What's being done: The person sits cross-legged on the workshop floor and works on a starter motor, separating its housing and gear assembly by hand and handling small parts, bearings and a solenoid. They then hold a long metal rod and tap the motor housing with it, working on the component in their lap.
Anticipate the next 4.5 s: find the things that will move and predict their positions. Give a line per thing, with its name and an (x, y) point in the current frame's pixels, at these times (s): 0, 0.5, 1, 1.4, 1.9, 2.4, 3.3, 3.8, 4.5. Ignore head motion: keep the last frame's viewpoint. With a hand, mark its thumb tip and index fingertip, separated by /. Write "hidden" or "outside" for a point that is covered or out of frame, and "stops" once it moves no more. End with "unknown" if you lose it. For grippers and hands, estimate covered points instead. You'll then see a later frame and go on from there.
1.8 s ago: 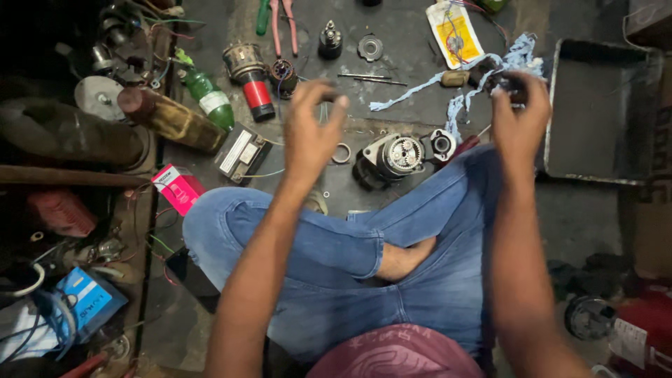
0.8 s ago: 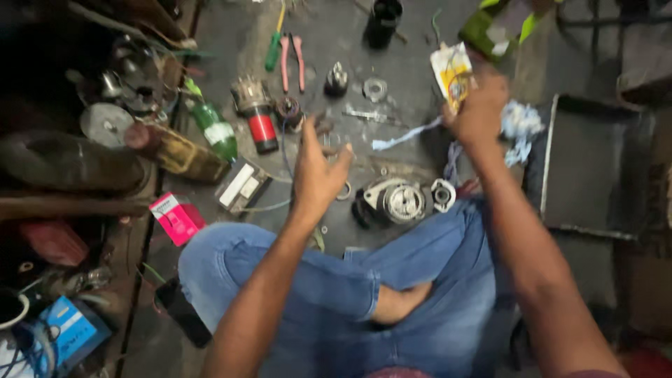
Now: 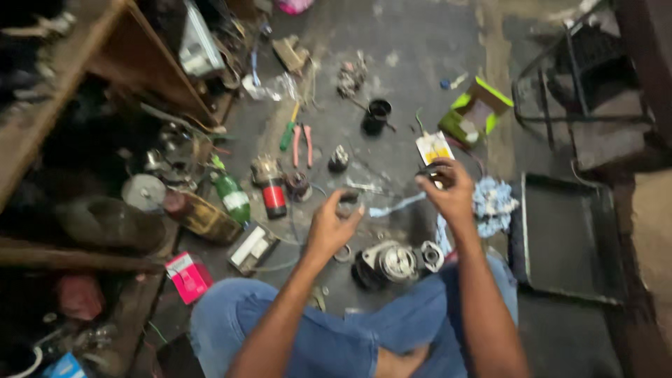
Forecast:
round grey metal cover plate: (436, 175) (405, 241) (405, 254) (404, 245) (405, 255) (401, 260) (399, 268) (382, 278) (400, 260)
left hand: (360, 211)/(352, 196) (385, 235)/(386, 232) (387, 241)/(387, 239) (385, 238)/(387, 236) (387, 252)/(383, 247) (386, 256)/(381, 254) (394, 247)/(393, 254) (384, 262)/(384, 256) (383, 247)/(382, 239)
right hand: (417, 177)/(432, 158) (397, 261)/(413, 248) (395, 273)/(421, 240) (399, 270)/(429, 233) (409, 274)/(413, 249) (411, 280)/(409, 253) (399, 290)/(415, 267) (386, 298)/(404, 272) (400, 278)/(414, 259)

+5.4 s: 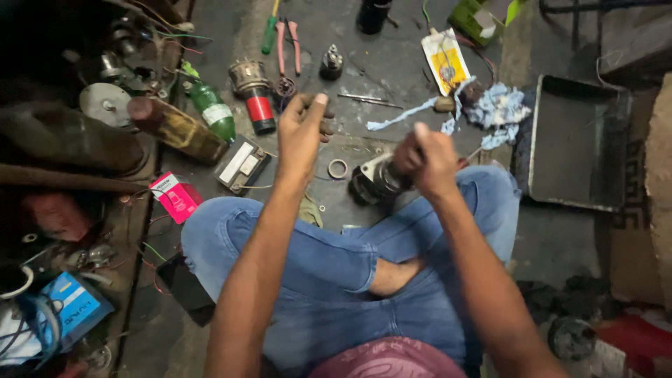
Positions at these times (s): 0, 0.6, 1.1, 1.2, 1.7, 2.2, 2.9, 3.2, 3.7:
black cylindrical motor housing: (373, 16) (373, 16) (373, 16) (373, 16) (373, 16) (373, 16) (373, 16) (373, 13) (293, 55)
left hand: (320, 100)/(324, 104) (282, 89)/(272, 75) (327, 138)/(321, 137) (328, 150)/(324, 147) (286, 110)/(270, 97) (296, 116)/(284, 86) (245, 90)/(233, 80) (261, 82)/(248, 70) (339, 97)/(335, 72)
right hand: (427, 123)/(430, 156) (455, 115)/(477, 104) (476, 114)/(488, 105) (468, 108)/(478, 99) (431, 122)/(437, 112) (431, 126)/(435, 118) (379, 43)/(388, 3) (370, 39)/(381, 19) (355, 65)/(349, 34)

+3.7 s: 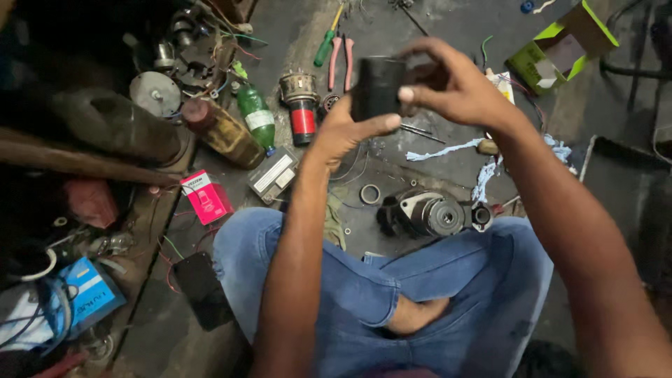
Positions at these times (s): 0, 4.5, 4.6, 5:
black cylindrical motor housing: (379, 89) hidden (376, 139) (376, 139)
long metal T-handle socket wrench: hidden hidden (139, 323) (527, 148)
left hand: (391, 123)/(387, 95) outside (156, 328)/(128, 317) (540, 280)/(569, 266)

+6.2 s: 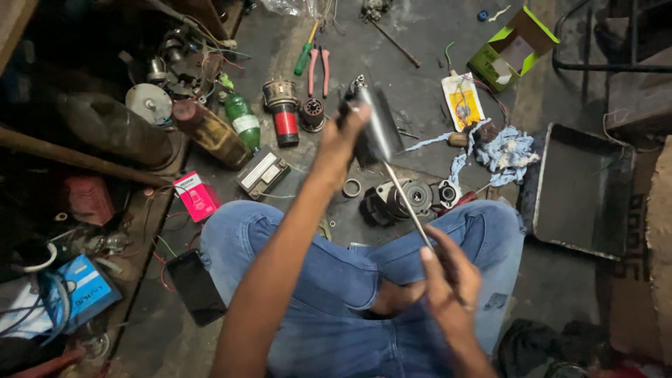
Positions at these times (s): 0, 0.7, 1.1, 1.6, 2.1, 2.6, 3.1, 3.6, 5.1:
black cylindrical motor housing: (374, 124) (339, 151) (375, 169) (365, 163) (380, 163) (352, 175) (370, 178) stops
motor armature with grey end cap: (312, 113) (312, 113) (312, 113) (319, 118) (447, 56) (433, 110) (422, 134) (415, 135) (409, 147)
long metal T-handle socket wrench: (407, 205) (350, 125) (388, 150) (378, 147) (391, 149) (357, 158) (381, 158) (384, 159) (386, 164)
left hand: (364, 113)/(367, 109) (370, 166)/(341, 127) (399, 187)/(378, 148) (392, 180)/(375, 145) (402, 182)/(385, 142) (373, 187)/(352, 152) (387, 188)/(367, 153) (389, 188)/(369, 157) (389, 194)/(365, 160)
right hand: (425, 253)/(431, 231) (411, 147)/(404, 135) (338, 114)/(342, 102) (317, 107)/(318, 124) (464, 72)/(480, 28) (424, 135)/(475, 94) (405, 154)/(455, 122) (401, 161)/(442, 125) (405, 174)/(440, 132)

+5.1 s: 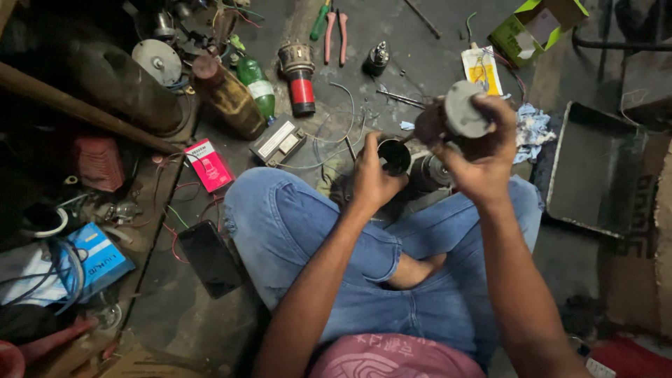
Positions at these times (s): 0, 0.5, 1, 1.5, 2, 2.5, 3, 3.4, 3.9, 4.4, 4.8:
black cylindrical motor housing: (392, 158) (393, 158) (388, 158) (390, 157) (409, 144) (422, 146) (421, 142) (418, 144) (418, 144) (420, 143) (428, 142)
motor armature with grey end cap: (454, 116) (463, 106) (460, 99) (445, 131) (438, 135) (437, 134) (437, 134) (433, 138) (433, 139) (434, 137) (441, 137)
left hand: (405, 172)/(383, 135) (406, 171)/(381, 135) (405, 171)/(372, 137) (408, 169)/(380, 136) (431, 167)/(408, 116) (450, 162)/(422, 108) (452, 163)/(422, 114) (448, 163)/(418, 111) (448, 162)/(420, 113) (452, 160)/(425, 113) (460, 158)/(434, 116)
right hand: (432, 148)/(475, 104) (440, 135)/(490, 94) (437, 132)/(482, 81) (446, 103)/(455, 84) (436, 99)/(438, 109) (426, 99)/(438, 99) (427, 104)/(439, 98) (421, 108)/(436, 100) (417, 107)/(435, 102) (421, 104)/(438, 100) (424, 107)/(442, 100)

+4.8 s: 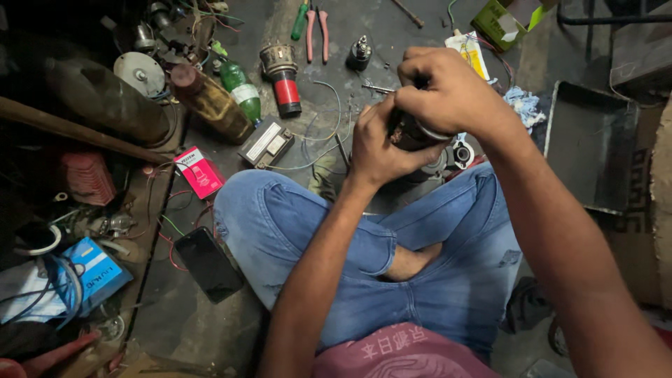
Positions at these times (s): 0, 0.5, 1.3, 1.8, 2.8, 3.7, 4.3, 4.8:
black cylindrical motor housing: (411, 132) (413, 132) (410, 125) (407, 136) (388, 140) (274, 127) (324, 136) (341, 128)
motor armature with grey end cap: (422, 126) (424, 124) (424, 119) (417, 124) (394, 126) (278, 131) (330, 141) (348, 142)
long metal T-handle socket wrench: hidden hidden hidden hidden hidden (436, 46) (488, 52) (450, 94)
left hand: (444, 145)/(414, 106) (447, 144)/(407, 94) (423, 132)/(413, 92) (394, 119)/(409, 90) (416, 157)/(371, 84) (228, 113)/(264, 97) (292, 123)/(327, 117) (315, 115)/(339, 111)
right hand: (403, 97)/(421, 89) (390, 90)/(415, 76) (407, 60)/(407, 65) (411, 69)/(411, 79) (418, 88)/(409, 87) (426, 47)/(419, 42) (534, 30)/(512, 36) (502, 88)/(487, 84)

